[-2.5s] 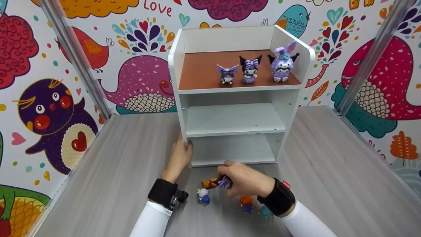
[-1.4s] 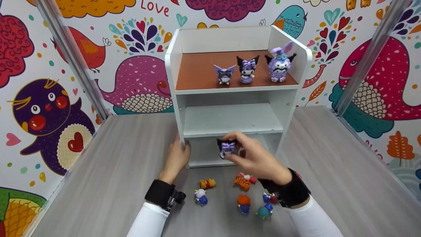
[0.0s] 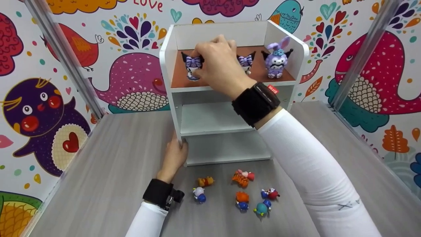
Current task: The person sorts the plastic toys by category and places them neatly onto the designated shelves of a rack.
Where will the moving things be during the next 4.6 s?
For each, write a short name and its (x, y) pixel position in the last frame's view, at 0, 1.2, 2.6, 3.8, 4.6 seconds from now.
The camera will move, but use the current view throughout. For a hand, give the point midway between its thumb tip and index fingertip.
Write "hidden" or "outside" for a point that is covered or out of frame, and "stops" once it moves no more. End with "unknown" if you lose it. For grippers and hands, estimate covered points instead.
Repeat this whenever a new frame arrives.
small orange-headed figurine: (242, 201) (242, 201) (242, 201) (240, 199) (234, 194)
right hand: (192, 69) (191, 70) (246, 162) (241, 204) (235, 203)

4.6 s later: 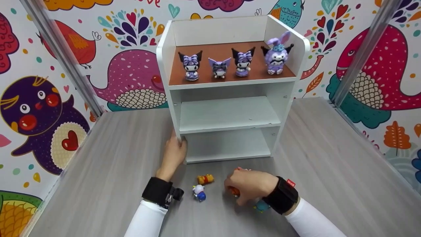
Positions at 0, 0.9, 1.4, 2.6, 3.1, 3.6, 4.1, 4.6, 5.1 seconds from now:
small orange-headed figurine: (234, 192) (252, 146) (263, 118) (261, 113) (262, 112) stops
right hand: (235, 201) (239, 154) (262, 118) (260, 115) (262, 115) (262, 114) (262, 114) (263, 114) (276, 118)

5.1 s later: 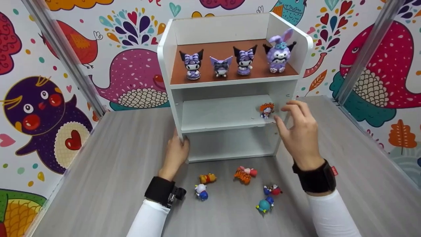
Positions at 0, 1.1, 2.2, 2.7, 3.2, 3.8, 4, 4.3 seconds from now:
small teal-headed figurine: (265, 205) (264, 205) (254, 174) (256, 156) (259, 151) (266, 128) (262, 116) (257, 115)
right hand: (278, 117) (262, 199) (246, 178) (248, 160) (250, 156) (261, 131) (259, 117) (254, 113)

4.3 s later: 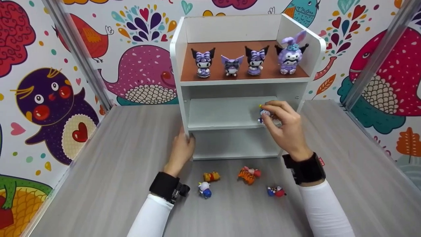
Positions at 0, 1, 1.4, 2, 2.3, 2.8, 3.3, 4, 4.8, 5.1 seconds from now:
small teal-headed figurine: (265, 115) (260, 114) (257, 114) stops
right hand: (262, 114) (261, 116) (259, 115) (255, 115) (256, 114) (255, 114) (257, 115) (261, 150) (273, 199) (275, 195)

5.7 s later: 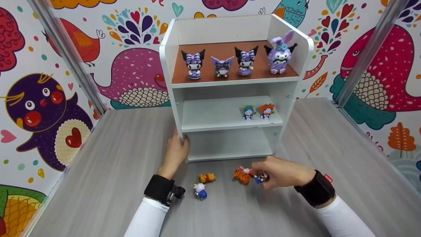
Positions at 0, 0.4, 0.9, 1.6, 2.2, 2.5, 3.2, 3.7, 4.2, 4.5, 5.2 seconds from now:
small red-and-black-headed figurine: (261, 176) (259, 174) (258, 169) (259, 166) (255, 157) (247, 138) (234, 113) stops
right hand: (261, 185) (255, 183) (253, 179) (251, 174) (249, 160) (243, 140) (230, 113) (229, 113) (230, 114) (233, 113) (240, 128)

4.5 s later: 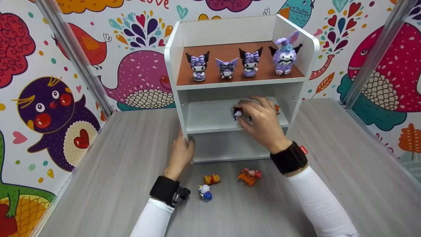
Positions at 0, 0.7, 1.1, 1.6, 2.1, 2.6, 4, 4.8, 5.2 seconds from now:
small white-headed figurine in blue: (205, 192) (205, 192) (205, 192) (206, 195) (206, 195) (211, 200) (214, 195) (220, 163) (227, 142)
right hand: (238, 115) (245, 129) (220, 163) (205, 195) (208, 202) (210, 203) (214, 200) (218, 169) (226, 145)

